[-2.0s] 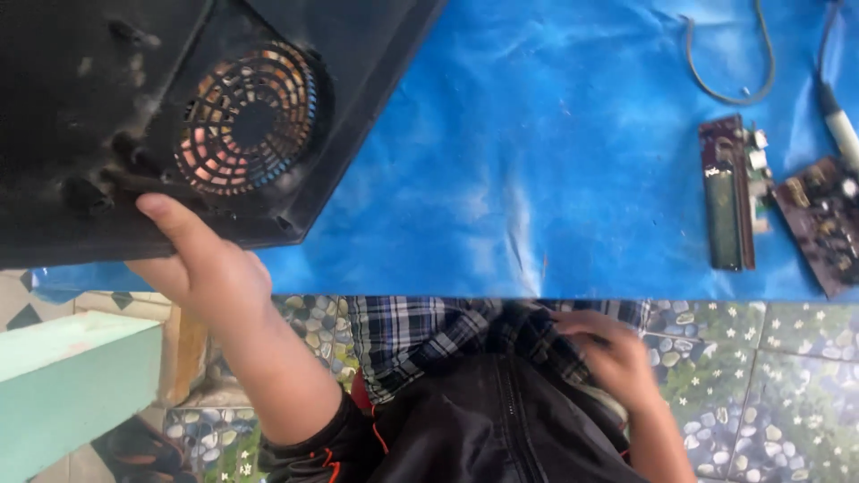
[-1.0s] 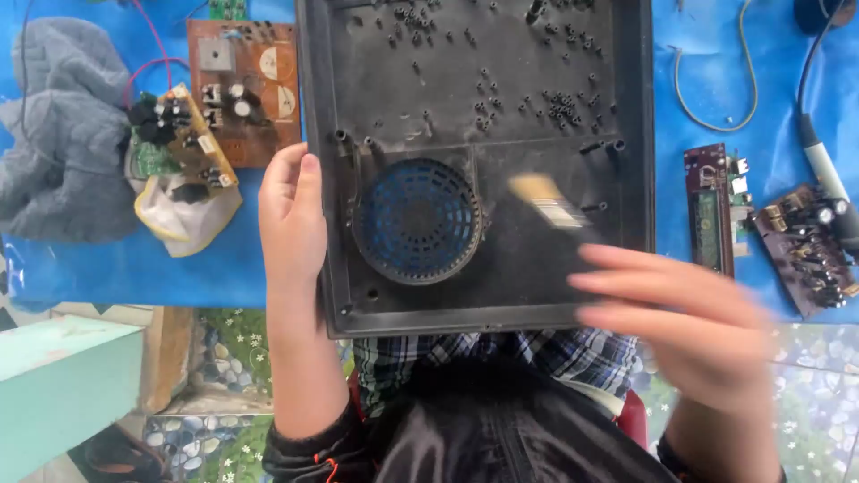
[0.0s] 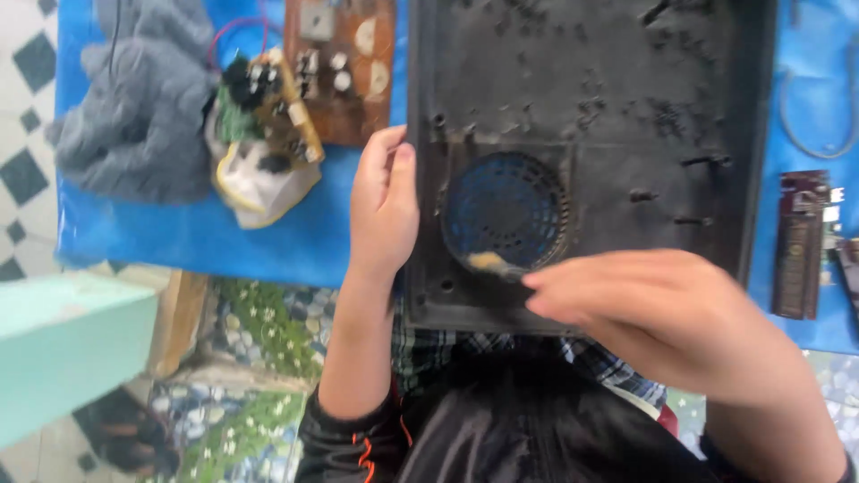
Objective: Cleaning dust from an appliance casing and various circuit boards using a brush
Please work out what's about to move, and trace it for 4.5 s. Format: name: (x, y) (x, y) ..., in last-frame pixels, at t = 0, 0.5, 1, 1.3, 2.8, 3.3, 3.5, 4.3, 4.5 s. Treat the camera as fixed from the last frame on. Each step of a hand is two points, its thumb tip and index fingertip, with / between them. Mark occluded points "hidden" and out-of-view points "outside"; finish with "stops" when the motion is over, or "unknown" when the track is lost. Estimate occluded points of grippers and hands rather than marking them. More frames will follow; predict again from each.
black plastic appliance casing: (584, 121) (584, 124) (582, 121) (580, 124) hidden outside outside (569, 232) (579, 196)
black-handled paintbrush: (526, 278) (516, 321) (638, 341) (727, 343) outside outside outside (853, 398) (755, 312)
left hand: (402, 147)/(411, 129) (404, 148)/(415, 130) (409, 143)/(403, 120) (443, 133)/(446, 121) unknown
right hand: (572, 315)/(544, 310) (554, 382)/(529, 360) (634, 359)/(629, 322) (744, 352)/(797, 341) outside outside outside outside (834, 354)/outside

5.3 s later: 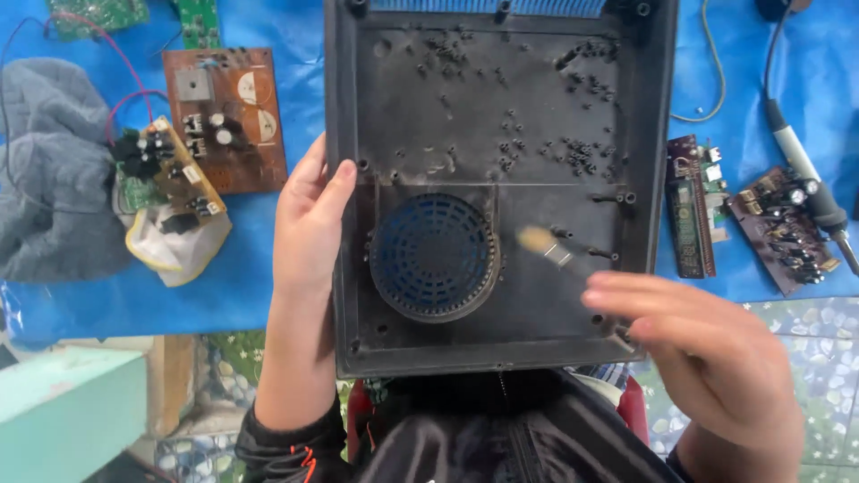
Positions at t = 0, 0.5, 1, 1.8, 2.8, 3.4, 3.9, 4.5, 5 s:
black plastic appliance casing: (497, 168) (494, 159) (499, 133) (489, 143) (493, 155) stops
black-handled paintbrush: (591, 275) (638, 271) (585, 270) (608, 293) (720, 322) (714, 316) (712, 310) (686, 350) (613, 369)
small yellow circuit board with green underside and audio jacks: (172, 172) (172, 172) (172, 172) (172, 172) (172, 172) (177, 199) (171, 217) (449, 314) (457, 307)
left hand: (351, 163)/(349, 119) (333, 155)/(330, 121) (349, 130)/(349, 89) (342, 132)/(339, 83) (206, 203)/(153, 223) (183, 235)/(189, 225) (186, 268)/(186, 256) (444, 370)/(415, 374) (473, 358)/(420, 281)
right hand: (653, 328)/(625, 332) (699, 331)/(699, 329) (608, 324)/(580, 317) (638, 327)/(624, 307) (833, 327)/(806, 295) (819, 324)/(799, 290) (815, 311)/(781, 286) (849, 472)/(815, 470) (717, 468)/(699, 412)

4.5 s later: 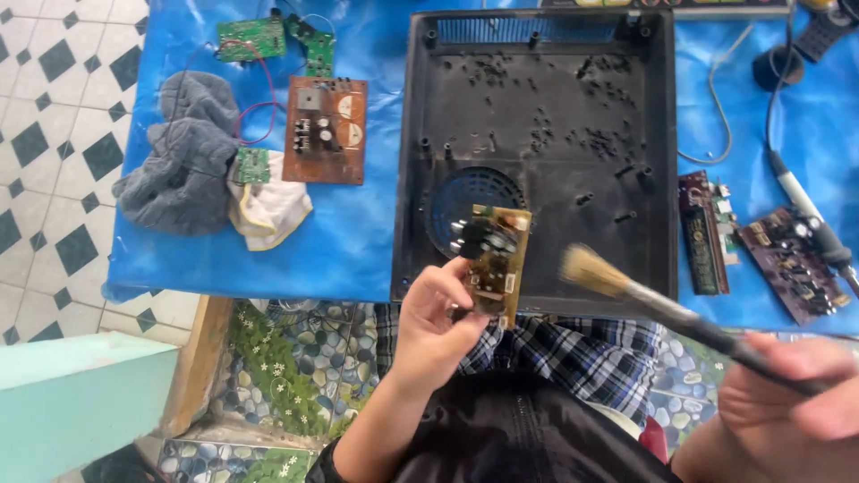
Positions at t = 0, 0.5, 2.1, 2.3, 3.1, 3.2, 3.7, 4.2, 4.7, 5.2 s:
black-handled paintbrush: (698, 326) (629, 306) (553, 341) (539, 418) (559, 411) (548, 357) (635, 356) (557, 391) (590, 306) (568, 326)
small yellow circuit board with green underside and audio jacks: (494, 262) (498, 265) (441, 326) (444, 331) (449, 310) (453, 307) (479, 286) (468, 270) (480, 264) (482, 250)
left hand: (484, 311)/(461, 305) (508, 309)/(470, 240) (417, 340)/(482, 309) (423, 342)/(485, 317) (441, 323)/(495, 301) (441, 331)/(484, 319) (466, 326)/(476, 277) (475, 324)/(473, 273) (467, 317)/(447, 273) (460, 308)/(447, 291)
right hand: (848, 431)/(817, 427) (716, 380)/(701, 339) (720, 413)/(692, 382) outside outside/(551, 454) outside/(555, 467) outside/(704, 458) outside/(598, 471) (676, 421)/(681, 412) (596, 369)/(584, 360)

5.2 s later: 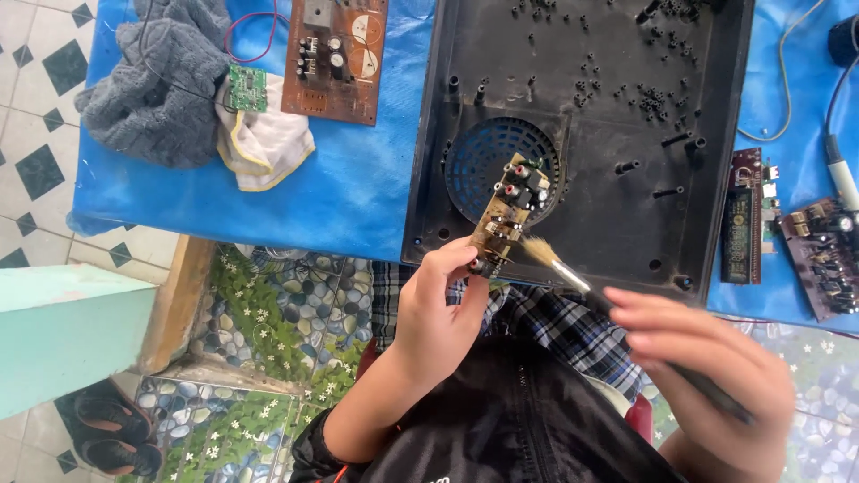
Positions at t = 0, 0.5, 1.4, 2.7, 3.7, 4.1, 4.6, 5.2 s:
black-handled paintbrush: (611, 309) (588, 287) (592, 319) (679, 251) outside (731, 297) (744, 290) (751, 287)
small yellow circuit board with green underside and audio jacks: (510, 215) (538, 217) (527, 225) (554, 327) (554, 339) (591, 284) (609, 289) (604, 280)
left hand: (481, 276)/(473, 258) (481, 276)/(492, 270) (496, 286)/(470, 257) (498, 364)/(523, 383) (478, 350)/(488, 351) (532, 318)/(523, 299) (559, 335)/(551, 321) (542, 328)/(539, 302)
right hand: (637, 358)/(626, 348) (615, 366)/(604, 349) (620, 375)/(603, 375) (681, 208)/(690, 214) (819, 275)/(780, 260) (653, 294)/(636, 271) (664, 273)/(650, 259) (673, 269)/(648, 255)

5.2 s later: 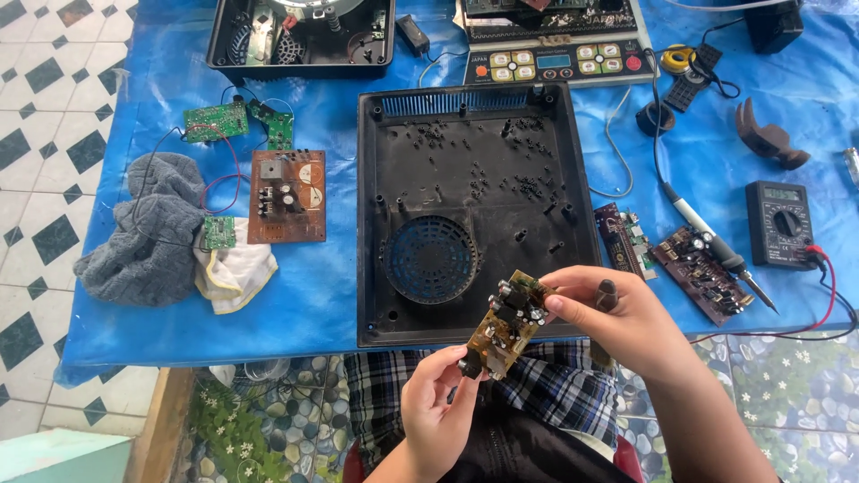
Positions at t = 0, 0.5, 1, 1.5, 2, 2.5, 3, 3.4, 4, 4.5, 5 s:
black-handled paintbrush: (604, 303) (602, 304) (642, 262) (588, 125) (510, 97) (503, 100) (537, 152) (542, 154) (538, 160) stops
small yellow circuit board with green underside and audio jacks: (507, 323) (507, 321) (537, 264) (507, 147) (480, 150) (481, 152) (478, 151) (485, 153) stops
left hand: (475, 376)/(463, 353) (470, 374)/(461, 350) (396, 344)/(391, 334) (312, 310)/(312, 289) (308, 310)/(316, 293) (313, 310)/(321, 294) (321, 310)/(327, 295) stops
right hand: (548, 302)/(533, 297) (544, 303)/(528, 293) (592, 250)/(578, 236) (531, 108)/(522, 119) (489, 113)/(487, 119) (490, 114)/(498, 125) (478, 167)/(483, 153) (488, 165)/(488, 156) stops

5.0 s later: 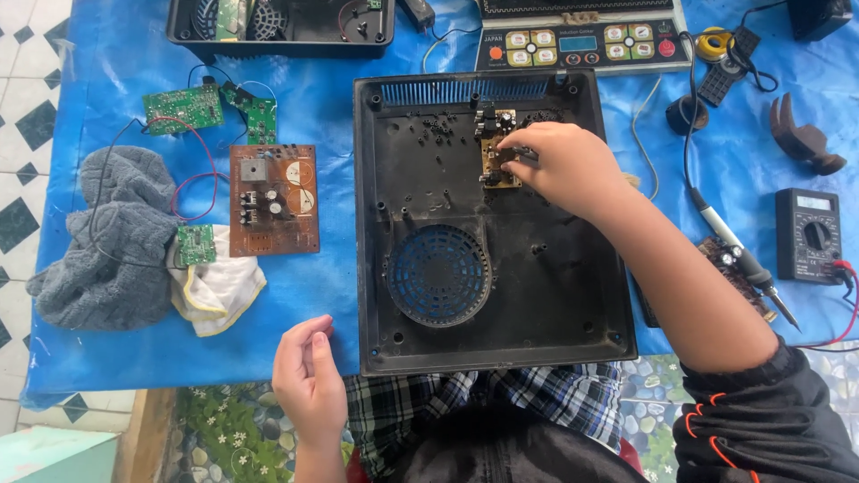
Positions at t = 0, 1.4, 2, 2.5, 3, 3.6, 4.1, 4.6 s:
black-handled paintbrush: (557, 161) (695, 302) (690, 304) (743, 326) outside (551, 377) (540, 482) (558, 420)
brown rectangular circuit board: (274, 200) (274, 200) (272, 195) (234, 216) (343, 324) (424, 354) (405, 343) (403, 297)
left hand: (316, 336)/(328, 320) (245, 260)/(223, 244) (225, 193)/(238, 212) (182, 246)/(192, 238) (287, 358)/(306, 315) (371, 400)/(374, 354) (355, 391)/(360, 341) (368, 365)/(362, 308)
right hand: (508, 164)/(503, 149) (652, 294)/(659, 279) (659, 287)/(663, 280) (700, 297)/(729, 276) (759, 452)/(793, 451) (558, 442)/(526, 412) outside outside/(553, 456)

